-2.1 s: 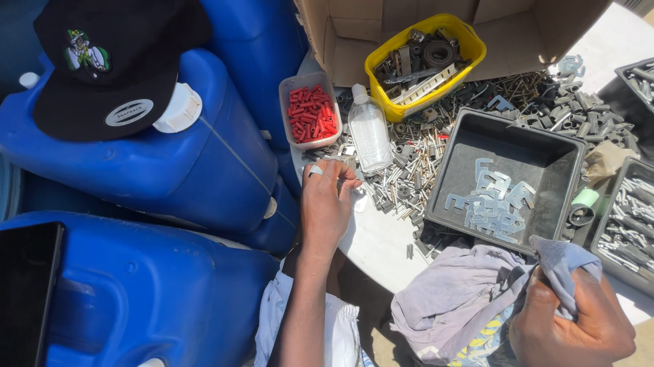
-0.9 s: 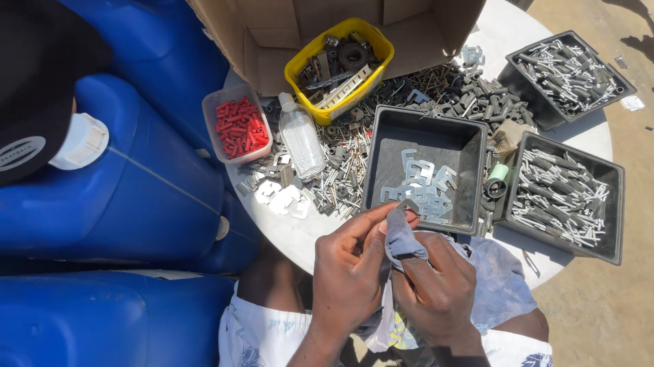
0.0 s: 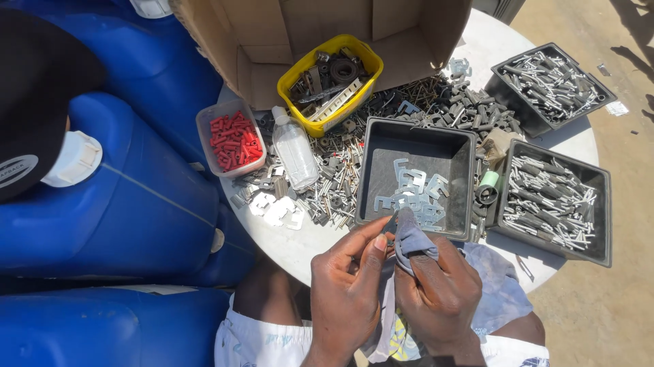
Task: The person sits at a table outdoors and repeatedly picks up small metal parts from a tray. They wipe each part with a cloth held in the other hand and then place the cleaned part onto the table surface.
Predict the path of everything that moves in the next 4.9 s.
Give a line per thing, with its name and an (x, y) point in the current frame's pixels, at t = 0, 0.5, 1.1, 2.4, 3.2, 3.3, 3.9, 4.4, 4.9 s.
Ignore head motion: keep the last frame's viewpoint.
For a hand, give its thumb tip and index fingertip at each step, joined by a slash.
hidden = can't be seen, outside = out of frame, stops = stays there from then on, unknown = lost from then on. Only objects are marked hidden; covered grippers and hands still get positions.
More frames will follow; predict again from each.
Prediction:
blue-grey cloth rag: (414, 246) (402, 250) (389, 262) (410, 272) (452, 278) (476, 284) (455, 280) (453, 283) (461, 280)
flat notched metal bracket: (395, 219) (403, 218) (388, 217) (378, 222) (395, 224) (397, 223) (376, 223) (386, 227) (375, 224)
left hand: (383, 239)/(391, 221) (381, 236)/(401, 224) (362, 236)/(386, 211) (362, 226)/(376, 218) (375, 233)/(393, 218) (376, 237)/(394, 218) (358, 231)/(375, 218) (367, 236)/(381, 223) (355, 234)/(371, 219)
right hand: (415, 249)/(402, 252) (405, 256)/(389, 245) (395, 264)/(375, 250) (412, 275)/(413, 294) (400, 274)/(382, 248) (410, 260)/(393, 247) (394, 275)/(385, 286) (394, 269)/(389, 290) (405, 270)/(390, 267)

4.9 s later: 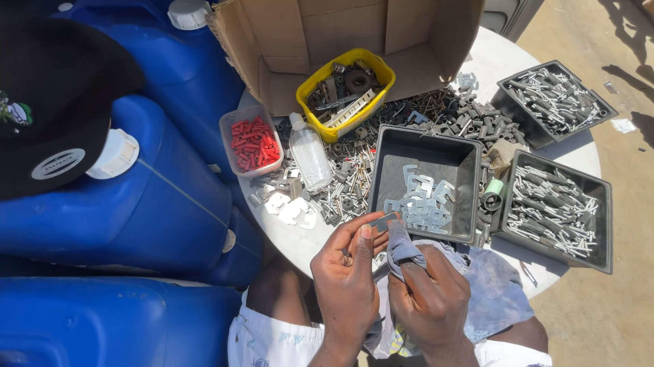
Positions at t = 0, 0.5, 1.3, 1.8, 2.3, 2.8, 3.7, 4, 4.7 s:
blue-grey cloth rag: (465, 273) (470, 273) (452, 270) (465, 272) (422, 274) (433, 287) (413, 283) (419, 286) (425, 245)
flat notched metal bracket: (384, 221) (392, 223) (388, 228) (382, 225) (389, 214) (418, 203) stops
flat notched metal bracket: hidden hidden hidden hidden hidden hidden hidden (289, 204) (411, 217)
left hand: (368, 227)/(381, 215) (377, 228)/(391, 216) (371, 222)/(385, 219) (365, 223)/(377, 218) (370, 206)/(380, 207) (353, 153)/(353, 146) (312, 198)/(299, 200) (306, 192)/(308, 191) (405, 228)/(418, 210)
right hand: (412, 264)/(399, 261) (413, 259)/(407, 270) (403, 273)/(389, 268) (413, 272)/(404, 275) (447, 277)/(442, 289) (490, 267)/(484, 281) (448, 261)/(457, 282) (450, 261)/(459, 274) (428, 260)/(420, 261)

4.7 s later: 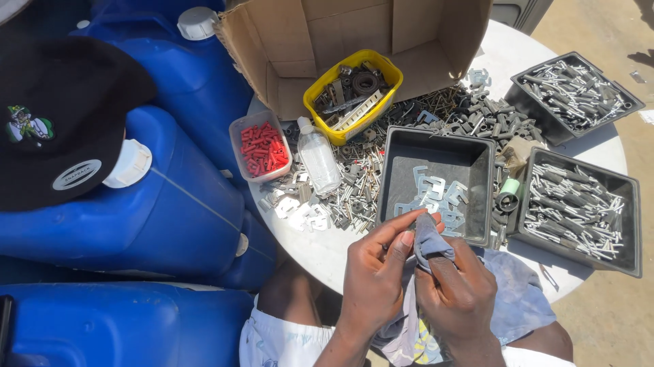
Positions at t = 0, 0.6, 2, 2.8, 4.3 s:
blue-grey cloth rag: (434, 248) (424, 246) (426, 248) (471, 279) (423, 290)
flat notched metal bracket: (419, 219) (414, 219) (407, 228) (402, 220) (424, 243)
left hand: (412, 231)/(426, 212) (402, 233)/(417, 210) (391, 231)/(407, 211) (386, 230)/(406, 212) (418, 240)/(418, 223)
right hand: (438, 263)/(429, 264) (426, 257)/(415, 259) (428, 261)/(422, 270) (406, 270)/(399, 277) (443, 250)/(441, 253)

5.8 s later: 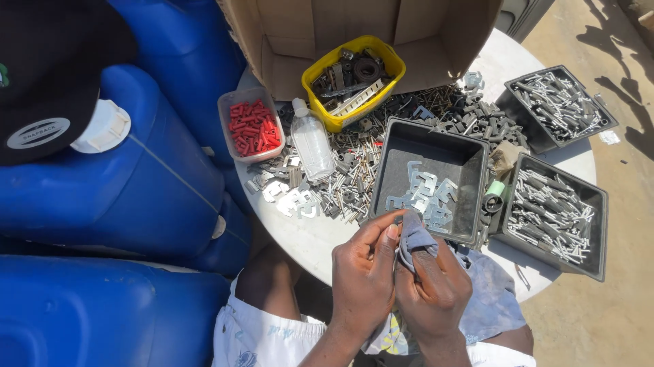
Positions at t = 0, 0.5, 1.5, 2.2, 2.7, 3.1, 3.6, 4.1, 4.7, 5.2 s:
blue-grey cloth rag: (419, 245) (463, 279) (421, 243) (467, 277) (463, 270) (462, 271) (467, 272) (426, 252) (428, 279) (417, 281)
left hand: (392, 227)/(406, 214) (389, 231)/(412, 208) (393, 223)/(406, 212) (381, 218)/(395, 211) (390, 221)/(403, 213) (369, 217)/(404, 210) (387, 214)/(402, 213) (375, 209)/(388, 210) (403, 170)/(423, 162) (314, 191)/(306, 180)
right hand: (417, 250)/(405, 252) (407, 267)/(401, 275) (426, 256)/(416, 267) (420, 267)/(406, 270) (415, 264)/(404, 266) (404, 264)/(386, 240) (415, 256)/(396, 247) (428, 261)/(424, 257) (477, 257)/(477, 249) (459, 248)/(462, 256)

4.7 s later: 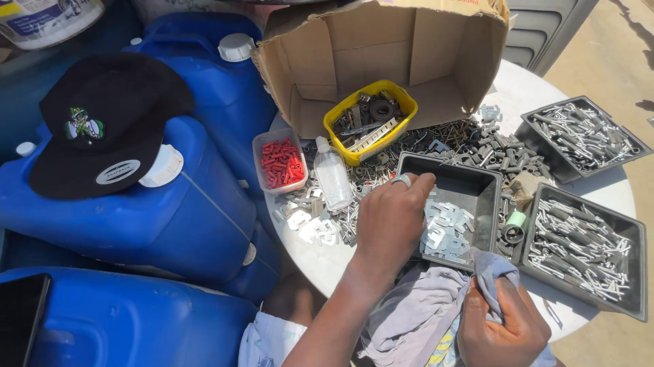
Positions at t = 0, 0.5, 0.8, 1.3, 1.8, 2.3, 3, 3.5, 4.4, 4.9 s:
blue-grey cloth rag: (434, 306) (424, 309) (420, 314) (422, 312) (439, 314) (431, 282) (432, 268) (471, 306) (428, 272) (473, 304)
flat notched metal bracket: hidden hidden hidden hidden (319, 208) (426, 242) (410, 245) (413, 240) (399, 247) (413, 240)
left hand: (406, 201)/(423, 193) (328, 222)/(320, 213) (322, 215)/(319, 213) (332, 225)/(322, 224) (319, 206)/(318, 213) (411, 254)/(425, 239) (402, 259)/(413, 240) (393, 251)/(411, 237) (388, 254)/(403, 239) (395, 256)/(409, 238)
right hand: (481, 284)/(481, 276) (463, 275)/(466, 283) (459, 282)/(470, 317) (459, 278)/(466, 309) (477, 263)/(467, 264) (434, 302)/(436, 312) (430, 274)/(417, 271) (419, 297)/(417, 308) (427, 285)/(420, 290) (416, 284)/(402, 271)

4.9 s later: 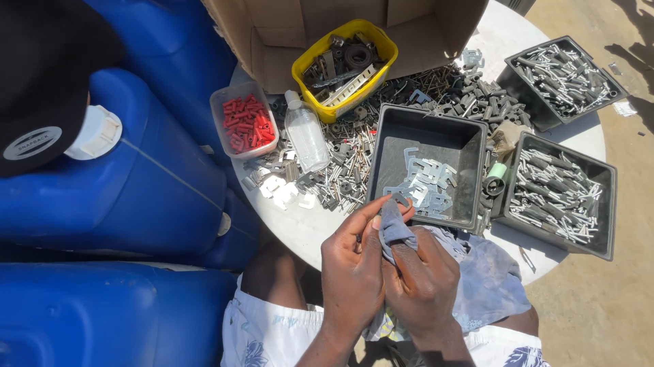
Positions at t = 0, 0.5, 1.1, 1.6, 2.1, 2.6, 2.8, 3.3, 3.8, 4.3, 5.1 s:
blue-grey cloth rag: (462, 261) (457, 258) (465, 265) (424, 242) (464, 262) (469, 265) (471, 264) (470, 260) (466, 261) (464, 262) (461, 265)
flat notched metal bracket: (400, 200) (394, 199) (383, 210) (389, 220) (385, 214) (380, 216) (378, 215) (379, 211) (378, 216) (376, 218) (391, 215)
left hand: (380, 219)/(395, 198) (376, 216)/(391, 200) (373, 212)/(382, 205) (378, 216)/(387, 215) (369, 218)/(397, 194) (372, 221)/(397, 202) (368, 220)/(393, 202) (373, 220)/(397, 199) (367, 221)/(395, 200) (363, 222)/(391, 204) (373, 222)/(400, 204)
right hand: (402, 246)/(387, 233) (401, 250)/(385, 236) (380, 254)/(382, 265) (410, 251)/(397, 250) (403, 250)/(402, 265) (402, 246)/(389, 253) (401, 244)/(386, 245) (404, 252)/(393, 258) (402, 248)/(389, 251) (403, 256)/(398, 270) (399, 256)/(382, 246)

